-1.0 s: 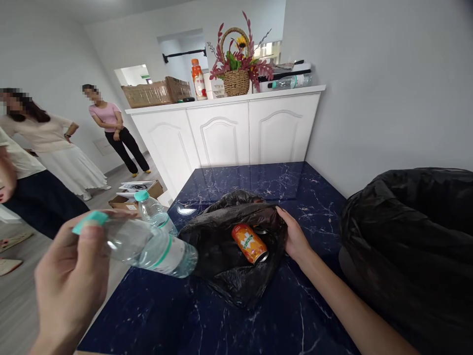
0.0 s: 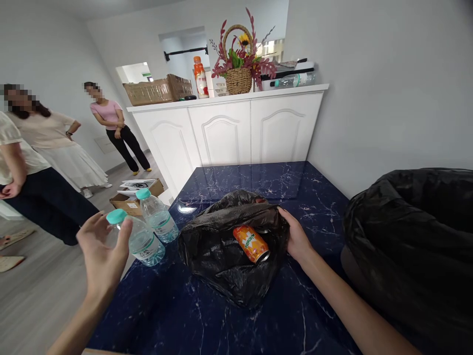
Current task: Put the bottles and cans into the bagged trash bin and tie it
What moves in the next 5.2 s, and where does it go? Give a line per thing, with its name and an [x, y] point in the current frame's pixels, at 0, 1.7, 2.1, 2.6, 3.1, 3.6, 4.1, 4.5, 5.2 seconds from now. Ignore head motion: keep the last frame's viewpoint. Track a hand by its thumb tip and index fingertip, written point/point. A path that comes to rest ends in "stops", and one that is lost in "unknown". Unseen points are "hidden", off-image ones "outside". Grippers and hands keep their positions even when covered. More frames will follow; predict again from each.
black plastic bag: [234, 250] [235, 249] [235, 249] [239, 242] [241, 240] [254, 238] [248, 242] stops
orange soda can: [251, 244] hidden [129, 273] stops
orange soda can: hidden hidden hidden [266, 215] [264, 218] [224, 246] [190, 219] [185, 214] [179, 211]
right hand: [277, 209]/[276, 208] [279, 209]/[276, 208] [279, 209]/[275, 209] [288, 202]/[285, 201] [294, 200]/[286, 197] [295, 203]/[287, 198] [297, 203]/[294, 203] stops

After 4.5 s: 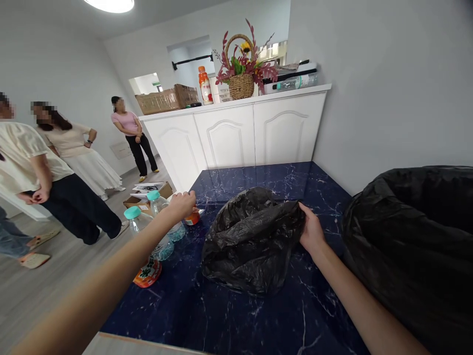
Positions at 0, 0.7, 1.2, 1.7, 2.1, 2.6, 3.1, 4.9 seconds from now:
black plastic bag: [251, 242] [252, 241] [253, 257] [251, 273] [247, 269] [246, 268] [257, 268] [249, 279]
left hand: [197, 209]/[193, 201] [231, 229]/[225, 218] [220, 271]/[220, 276] [240, 254]/[247, 237] [234, 230]/[235, 223] [235, 236]/[234, 221] [233, 270]/[236, 248] [211, 338]/[223, 334]
right hand: [297, 204]/[293, 204] [295, 201]/[293, 204] [295, 259]/[288, 240] [257, 311]/[253, 271] [256, 306]/[251, 275] [225, 344]/[219, 309] [257, 294]/[258, 266] [301, 311]/[283, 285]

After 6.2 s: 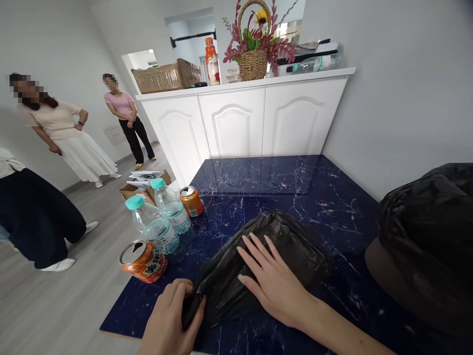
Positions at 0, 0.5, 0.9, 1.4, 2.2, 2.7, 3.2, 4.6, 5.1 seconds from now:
black plastic bag: [262, 264] [267, 267] [270, 262] [271, 258] [274, 276] [274, 270] [280, 234] [317, 221] [327, 213]
left hand: [204, 298]/[195, 301] outside/[214, 299] [260, 306]/[266, 262] [249, 297]/[261, 266] [273, 307]/[283, 264] [254, 301]/[270, 268] [227, 260]/[231, 248] [305, 243]/[299, 225] [310, 229]/[307, 213]
right hand: [243, 277]/[236, 246] [244, 293]/[241, 262] [285, 255]/[298, 223] [273, 335]/[262, 268] [280, 260]/[277, 263] [249, 354]/[247, 290] [263, 266]/[274, 243] [308, 243]/[316, 225] [315, 255]/[323, 226]

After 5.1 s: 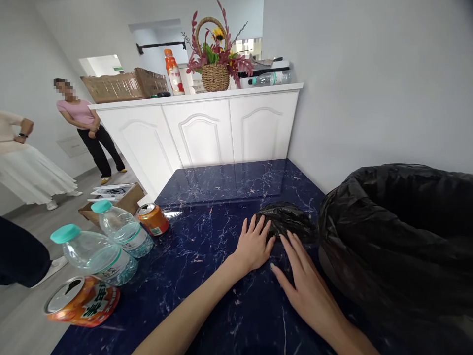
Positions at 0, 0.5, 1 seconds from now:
black plastic bag: [288, 221] [297, 209] [297, 205]
left hand: [274, 239]/[272, 222] [290, 211]/[290, 205] [307, 229]/[310, 215]
right hand: [276, 266]/[282, 236] [285, 272]/[277, 249] [291, 269]/[282, 253]

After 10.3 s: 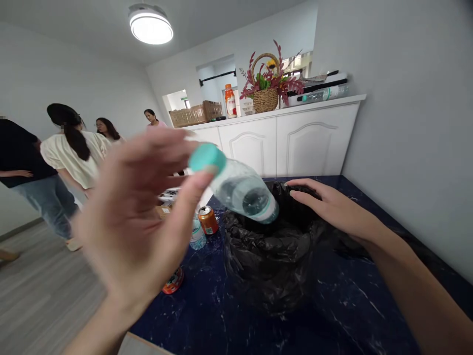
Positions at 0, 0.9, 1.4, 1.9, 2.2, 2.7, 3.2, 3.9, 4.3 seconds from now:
clear bottle with teal cap: [196, 235] [196, 235] [189, 226] [184, 180] [269, 197] [273, 230] hidden hidden hidden
orange soda can: [208, 220] [208, 220] [208, 220] [208, 220] [208, 220] [208, 220] [208, 220] [213, 225] [224, 166]

